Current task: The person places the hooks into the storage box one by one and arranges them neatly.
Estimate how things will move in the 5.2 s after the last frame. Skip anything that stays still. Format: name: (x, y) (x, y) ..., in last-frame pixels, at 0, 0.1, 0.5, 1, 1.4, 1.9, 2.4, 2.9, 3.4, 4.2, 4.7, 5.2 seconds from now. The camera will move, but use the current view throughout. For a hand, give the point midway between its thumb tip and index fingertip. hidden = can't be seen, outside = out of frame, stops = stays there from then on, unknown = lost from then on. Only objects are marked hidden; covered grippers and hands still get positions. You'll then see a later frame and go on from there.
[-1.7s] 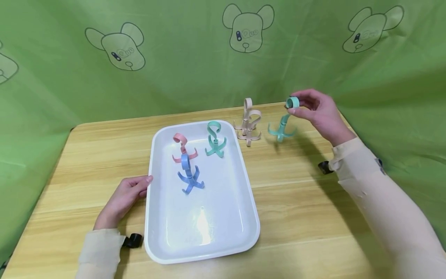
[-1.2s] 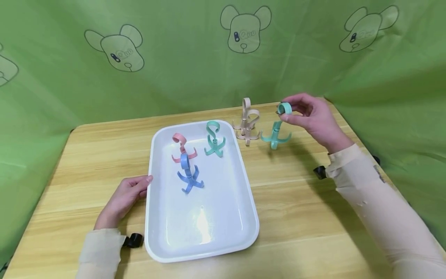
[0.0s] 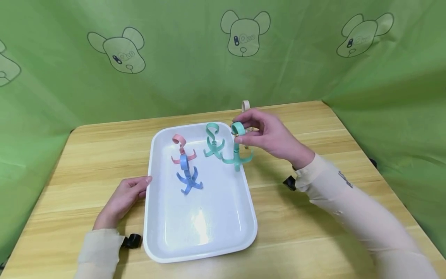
green plastic hook: (237, 149) (232, 150) (223, 157) (220, 164) (221, 167) stops
right hand: (247, 132) (243, 133) (231, 141) (227, 150) (227, 153) (227, 154) (227, 155) (229, 156) (239, 143) (258, 122) (268, 114) (264, 115)

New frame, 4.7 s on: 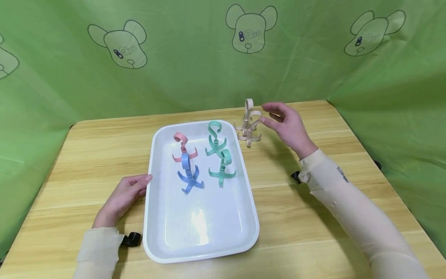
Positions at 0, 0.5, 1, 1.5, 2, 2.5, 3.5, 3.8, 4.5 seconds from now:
beige plastic hook: (250, 130) (250, 130) (251, 131) (253, 131) (259, 129) (263, 133) (266, 162) (262, 173) (235, 190)
right hand: (273, 113) (268, 114) (266, 118) (268, 117) (276, 115) (279, 118) (281, 141) (278, 151) (247, 174)

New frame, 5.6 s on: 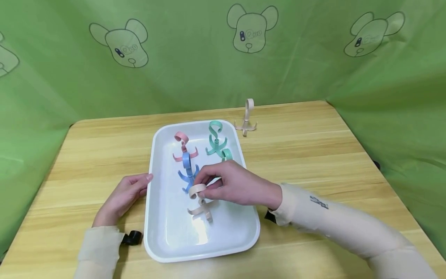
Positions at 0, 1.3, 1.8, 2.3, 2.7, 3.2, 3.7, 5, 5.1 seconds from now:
right hand: (209, 192) (208, 194) (214, 188) (227, 172) (246, 142) (259, 123) (265, 112) (259, 103) (259, 103)

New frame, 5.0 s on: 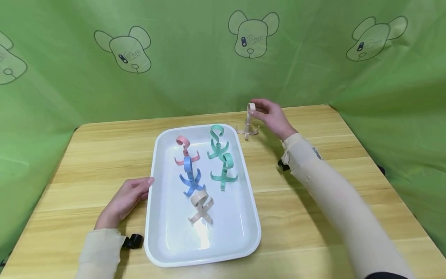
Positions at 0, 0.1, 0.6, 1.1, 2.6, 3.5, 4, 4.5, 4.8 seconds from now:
beige plastic hook: (249, 122) (249, 121) (250, 122) (257, 125) (257, 145) (250, 171) (237, 187) (232, 194) (229, 197)
right hand: (260, 107) (260, 107) (261, 109) (268, 109) (268, 127) (262, 157) (246, 175) (241, 182) (237, 187)

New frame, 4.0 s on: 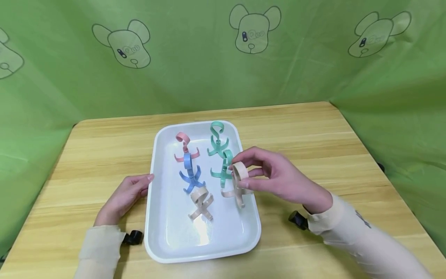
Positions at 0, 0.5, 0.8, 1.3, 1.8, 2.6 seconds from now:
beige plastic hook: (238, 184) (233, 191) (230, 194) (229, 196) (228, 200) (230, 200)
right hand: (247, 172) (241, 179) (237, 184) (236, 187) (235, 192) (237, 192)

